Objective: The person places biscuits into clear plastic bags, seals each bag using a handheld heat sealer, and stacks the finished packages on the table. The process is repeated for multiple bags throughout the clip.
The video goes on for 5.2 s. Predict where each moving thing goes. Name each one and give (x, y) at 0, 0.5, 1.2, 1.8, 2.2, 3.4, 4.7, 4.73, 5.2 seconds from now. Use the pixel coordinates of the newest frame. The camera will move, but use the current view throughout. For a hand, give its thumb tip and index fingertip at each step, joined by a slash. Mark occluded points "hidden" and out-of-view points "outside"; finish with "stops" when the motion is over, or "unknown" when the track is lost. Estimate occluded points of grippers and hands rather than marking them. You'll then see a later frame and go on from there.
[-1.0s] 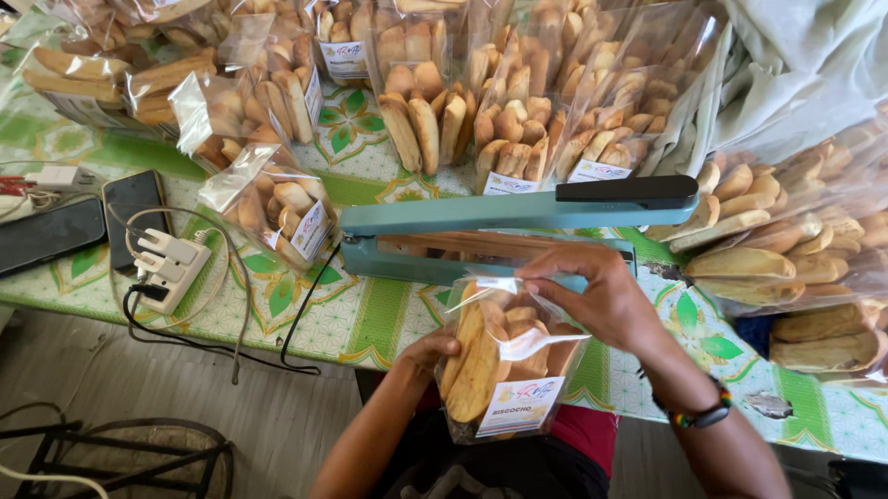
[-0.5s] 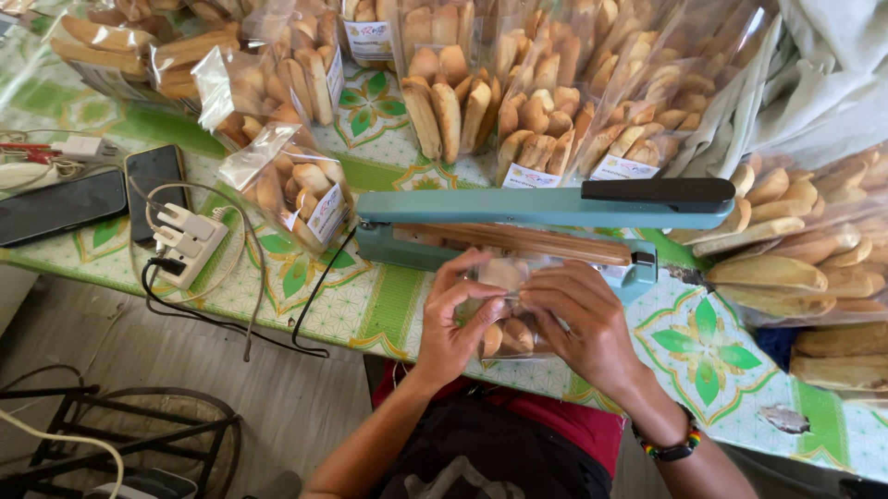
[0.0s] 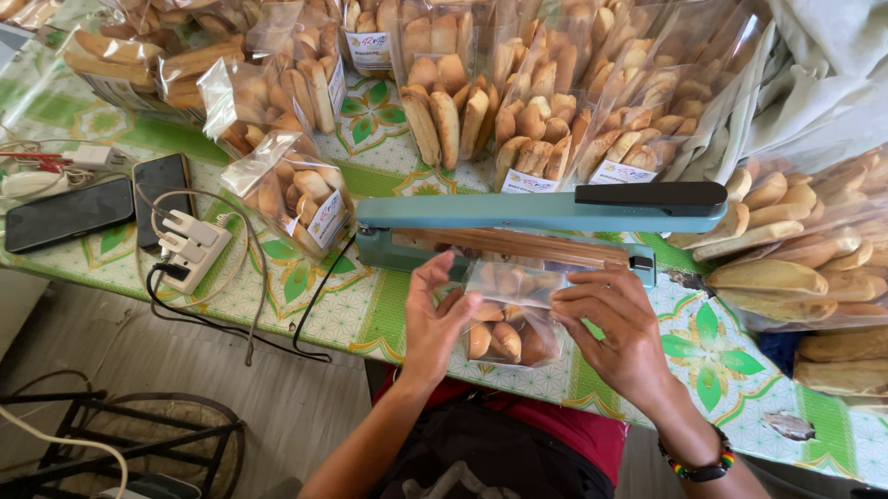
clear labeled bag of biscuits with folded top: (511, 317) (440, 284) (375, 124) (355, 135) stops
clear labeled bag of biscuits with open top: (444, 100) (444, 100) (444, 100) (459, 88) hidden (533, 327) (544, 350) (543, 347) (555, 331)
left hand: (474, 300)/(466, 288) (426, 244)/(430, 239) (344, 83)/(321, 80) (436, 11)/(442, 17) unknown
right hand: (557, 318)/(560, 309) (600, 333)/(611, 327) (580, 354)/(593, 350) (555, 354)/(577, 352) (528, 358)/(526, 273) (673, 343)/(682, 288) (599, 379)/(538, 364) (600, 375)/(545, 359) (622, 315)/(613, 290)

